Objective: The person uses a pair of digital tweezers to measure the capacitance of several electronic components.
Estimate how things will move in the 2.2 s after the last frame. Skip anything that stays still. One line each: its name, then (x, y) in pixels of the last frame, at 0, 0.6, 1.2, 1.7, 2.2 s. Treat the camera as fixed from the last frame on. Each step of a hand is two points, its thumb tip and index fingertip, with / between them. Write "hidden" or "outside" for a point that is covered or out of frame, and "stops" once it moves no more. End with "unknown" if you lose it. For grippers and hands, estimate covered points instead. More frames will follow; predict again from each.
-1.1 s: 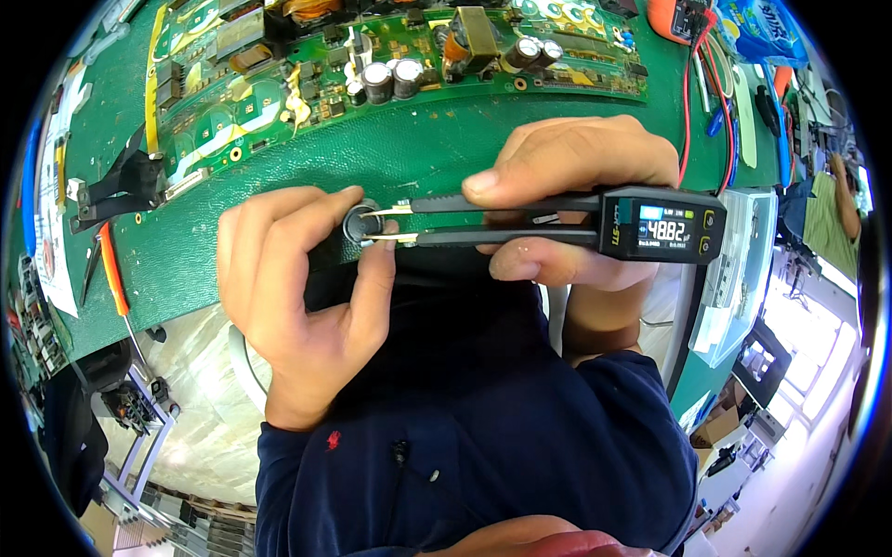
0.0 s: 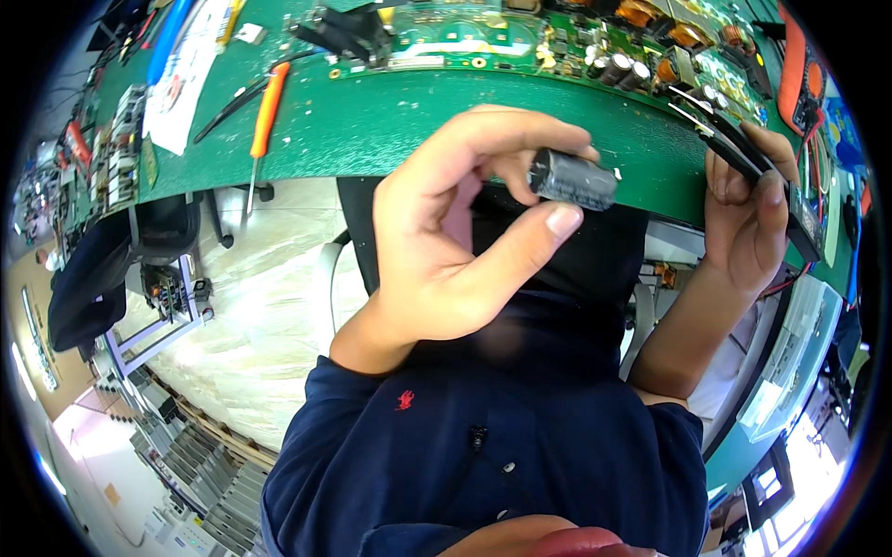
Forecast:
black digital measuring tweezers: (760, 170) (768, 164) (772, 172) (765, 159) (739, 135)
black cylindrical capacitor: (573, 180) (593, 349) (612, 362) (720, 403) (816, 377)
left hand: (563, 216)/(567, 134) (562, 349)/(544, 379) (566, 358)/(561, 380) (699, 400)/(740, 404) (806, 366)/(820, 377)
right hand: (781, 192)/(741, 115) (754, 134)/(728, 93) (755, 141)/(733, 98) (719, 128)/(703, 95) (708, 130)/(693, 92)

